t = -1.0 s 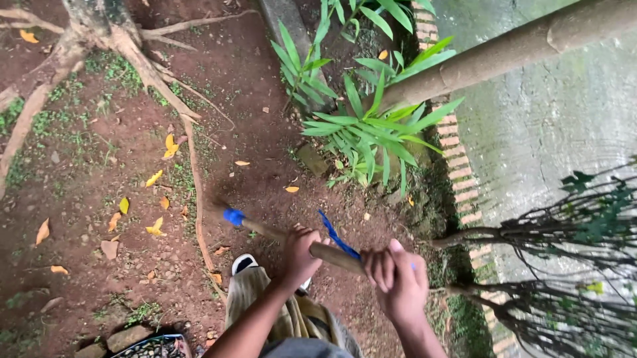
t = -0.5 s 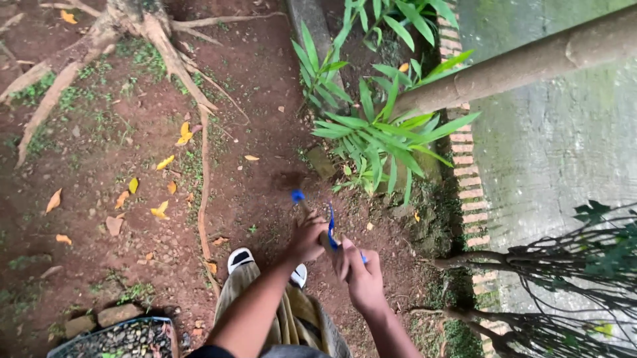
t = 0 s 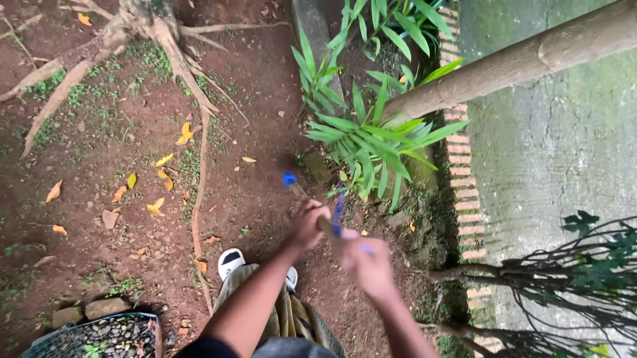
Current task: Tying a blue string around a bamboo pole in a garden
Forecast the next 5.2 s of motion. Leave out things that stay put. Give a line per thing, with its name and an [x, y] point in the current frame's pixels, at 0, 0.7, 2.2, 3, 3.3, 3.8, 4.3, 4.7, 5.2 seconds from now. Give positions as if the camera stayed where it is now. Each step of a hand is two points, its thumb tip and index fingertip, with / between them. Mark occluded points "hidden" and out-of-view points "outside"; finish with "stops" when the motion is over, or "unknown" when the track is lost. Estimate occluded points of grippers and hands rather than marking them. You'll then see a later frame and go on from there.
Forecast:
broom with bamboo handle and blue string: [317, 214] [286, 167] [51, 81] [269, 222] [201, 178] [236, 224] [189, 164] [97, 86] [95, 111]
left hand: [323, 221]/[322, 227] [302, 175]/[297, 179] [99, 113]/[85, 110] [250, 220]/[253, 222] [183, 167]/[184, 168] [216, 208]/[214, 207] [194, 149]/[180, 153] [120, 95]/[110, 98] [117, 109]/[110, 124]
right hand: [347, 246]/[343, 266] [312, 174]/[313, 198] outside [228, 209]/[248, 179] [230, 174]/[252, 149] [215, 182]/[237, 164] [107, 92]/[141, 79] [2, 35]/[47, 2] [33, 42]/[70, 29]

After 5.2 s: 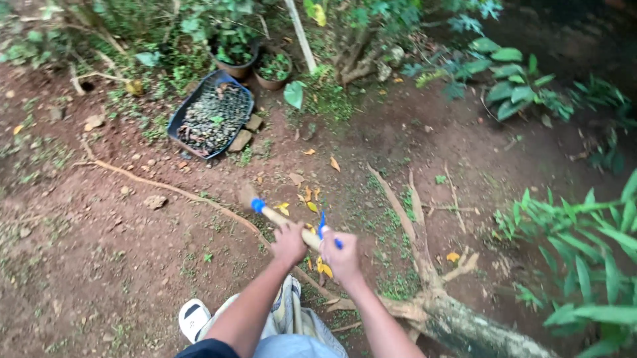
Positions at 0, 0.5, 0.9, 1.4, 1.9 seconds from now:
broom with bamboo handle and blue string: [291, 228] [327, 211] [285, 178] [322, 180] [317, 202]
left hand: [306, 240]/[301, 228] [333, 228]/[334, 216] [295, 205]/[301, 198] [315, 212]/[332, 206] [308, 232]/[322, 230]
right hand: [325, 229]/[325, 259] [373, 194]/[364, 224] [311, 170]/[303, 188] [350, 167]/[321, 185] [340, 200]/[310, 212]

